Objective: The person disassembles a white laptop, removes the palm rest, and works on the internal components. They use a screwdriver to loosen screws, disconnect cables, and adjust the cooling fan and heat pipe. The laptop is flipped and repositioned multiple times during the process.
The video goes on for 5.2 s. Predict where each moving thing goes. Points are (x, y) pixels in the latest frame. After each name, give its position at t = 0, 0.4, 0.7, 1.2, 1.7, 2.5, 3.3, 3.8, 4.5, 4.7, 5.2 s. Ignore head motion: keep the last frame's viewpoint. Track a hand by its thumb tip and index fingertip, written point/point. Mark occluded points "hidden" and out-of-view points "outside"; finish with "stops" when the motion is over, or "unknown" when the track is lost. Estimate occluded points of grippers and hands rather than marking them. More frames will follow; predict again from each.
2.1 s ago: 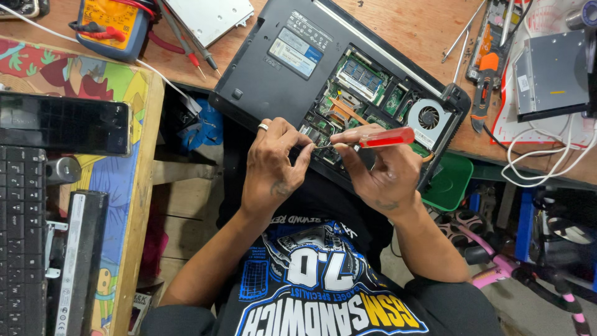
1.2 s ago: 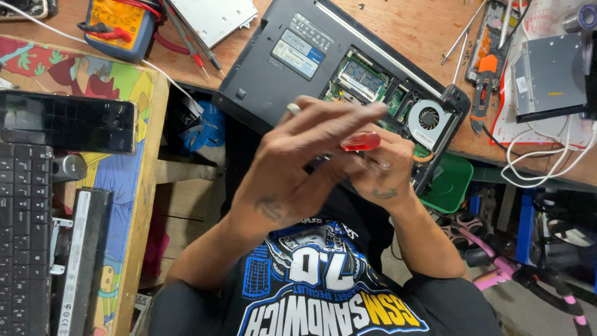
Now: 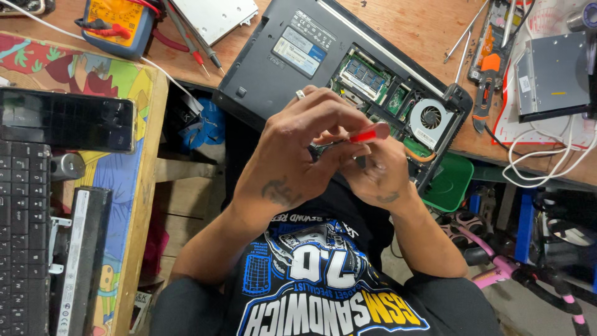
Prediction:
red-handled screwdriver: (354, 137) (357, 135) (365, 136) (441, 118) (580, 96) (509, 14) (441, 41) stops
small wireless card with antenna wires: (315, 140) (315, 140) (315, 140) (315, 140) (315, 140) (315, 140) (315, 140) (315, 140) (320, 141) (341, 141) (362, 117)
left hand: (366, 146)/(372, 120) (356, 149)/(368, 120) (351, 145)/(353, 110) (328, 145)/(327, 126) (376, 103)/(380, 100) (416, 31)/(421, 30) (325, 155)/(312, 139) (316, 148)/(311, 144) (303, 141)/(300, 136) (298, 137)/(296, 132) (286, 145)/(281, 144)
right hand: (344, 152)/(344, 137) (353, 146)/(347, 134) (340, 138)/(343, 129) (377, 127)/(385, 112) (499, 89)/(520, 79) (491, 30)/(511, 2) (444, 56)/(451, 47) (346, 147)/(352, 117) (325, 152)/(327, 130) (341, 151)/(339, 121) (369, 118)/(368, 101)

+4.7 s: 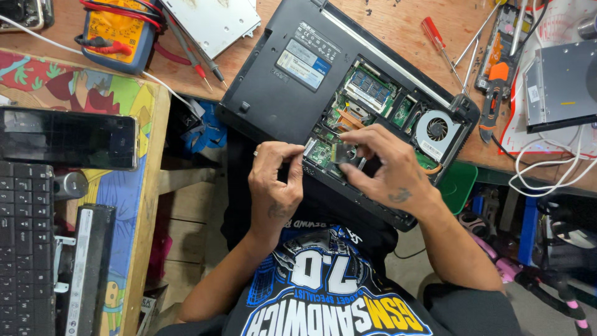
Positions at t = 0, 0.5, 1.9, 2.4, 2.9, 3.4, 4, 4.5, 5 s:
small wireless card with antenna wires: (343, 153) (366, 129) (327, 160) (327, 160) (336, 162) (348, 141) (347, 146) (332, 160) (330, 161)
left hand: (301, 154)/(299, 149) (288, 159)/(283, 159) (318, 182)/(319, 171) (311, 179)/(316, 170) (311, 178)/(315, 169) (312, 178)/(314, 172) (309, 179)/(312, 160) stops
right hand: (344, 167)/(342, 137) (373, 134)/(372, 117) (334, 191)/(348, 136) (330, 191)/(347, 138) (332, 174)/(339, 147) (353, 150)/(349, 125) (344, 159)/(354, 125) (317, 183)/(321, 155) (318, 167)/(307, 151)

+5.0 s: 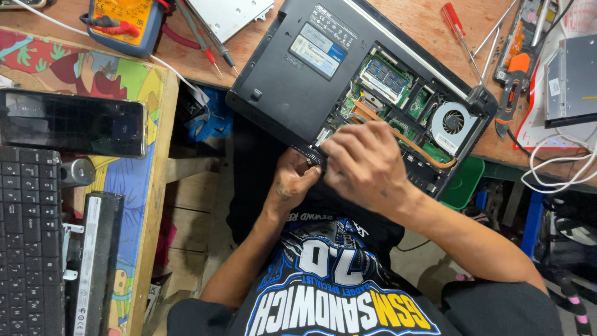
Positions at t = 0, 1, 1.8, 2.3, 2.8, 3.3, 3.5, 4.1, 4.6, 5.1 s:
black laptop with exposed internals: (359, 95) (362, 97) (361, 96) (356, 99) (353, 97) (357, 99) (360, 97) (361, 93) (361, 100) (357, 108)
left hand: (320, 168)/(323, 148) (319, 168)/(321, 141) (317, 168)/(322, 140) (287, 158)/(285, 129) (277, 142)/(264, 108) (279, 146)/(263, 107) (277, 146)/(259, 107) (275, 145)/(253, 110) (274, 153)/(270, 124) (271, 158)/(266, 132)
right hand: (331, 158)/(323, 141) (331, 172)/(341, 122) (332, 171)/(348, 115) (334, 175)/(345, 123) (332, 175)/(344, 127) (333, 174)/(348, 128) (333, 178)/(350, 138) (353, 194)/(379, 153) (361, 134)/(361, 122) (350, 135)/(353, 127)

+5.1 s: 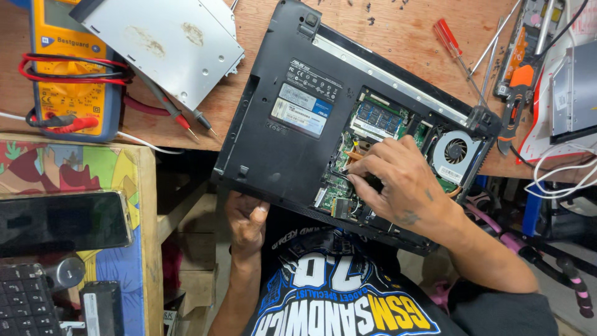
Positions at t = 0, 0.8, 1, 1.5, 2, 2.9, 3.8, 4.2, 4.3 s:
black laptop with exposed internals: (354, 133) (348, 127) (352, 127) (360, 129) (368, 130) (373, 127) (366, 125) stops
left hand: (266, 204)/(255, 171) (260, 206)/(251, 175) (261, 206)/(255, 174) (312, 225)/(308, 210) (357, 216)/(362, 188) (354, 193)/(350, 186) (365, 223)/(364, 171) (354, 227)/(369, 172) (353, 226)/(368, 173)
right hand: (352, 181)/(354, 173) (401, 171)/(401, 162) (401, 182)/(401, 172) (406, 197)/(411, 184) (406, 215)/(412, 197) (420, 203)/(428, 191) (399, 182)/(408, 177) stops

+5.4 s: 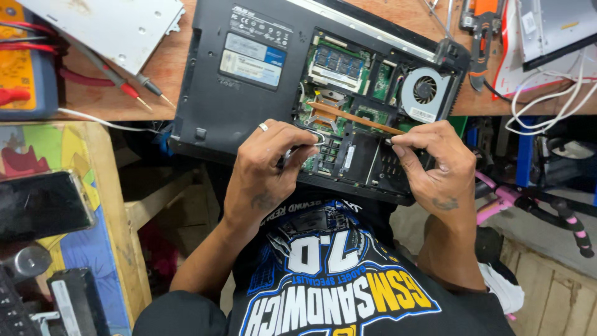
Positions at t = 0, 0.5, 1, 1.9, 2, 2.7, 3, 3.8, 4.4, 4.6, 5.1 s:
black laptop with exposed internals: (319, 82) (320, 80) (325, 83) (316, 83) (317, 82) (308, 76) (308, 79) (303, 84) (301, 85) (301, 85) (286, 85)
small wireless card with antenna wires: hidden (311, 156) (323, 149) stops
left hand: (316, 148)/(310, 141) (326, 153)/(321, 142) (375, 192)/(381, 178) (377, 198)/(384, 187) (381, 191)/(383, 187) (386, 202)/(395, 192) (386, 207)/(398, 193) (383, 210)/(396, 195) (378, 216)/(391, 200) (374, 212)/(384, 198) (428, 191)/(439, 157)
right hand: (394, 147)/(399, 137) (415, 147)/(421, 137) (441, 155)/(448, 147) (424, 184)/(427, 162) (417, 189)/(422, 169) (413, 191)/(407, 159) (406, 187)/(407, 151) (423, 154)/(418, 130) (423, 141)/(427, 118) (426, 145)/(433, 116) (418, 144)/(429, 112)

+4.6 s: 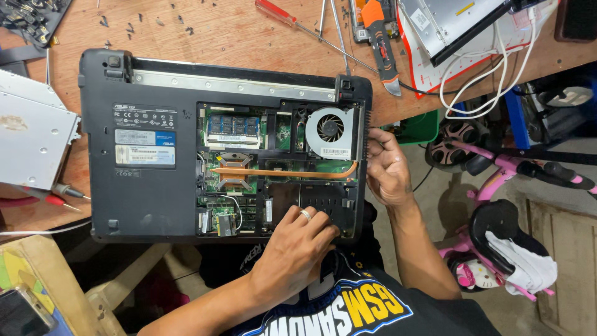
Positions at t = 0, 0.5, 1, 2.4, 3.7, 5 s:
left hand: (329, 251)/(334, 235) (366, 222)/(361, 190) (365, 186)/(364, 179) (365, 195)/(364, 187) (360, 215)/(366, 206) (354, 212)/(355, 201)
right hand: (370, 163)/(370, 132) (364, 163)/(366, 128) (366, 161)/(368, 129) (365, 146)/(370, 114) (376, 132)/(370, 101) (357, 138)/(341, 102)

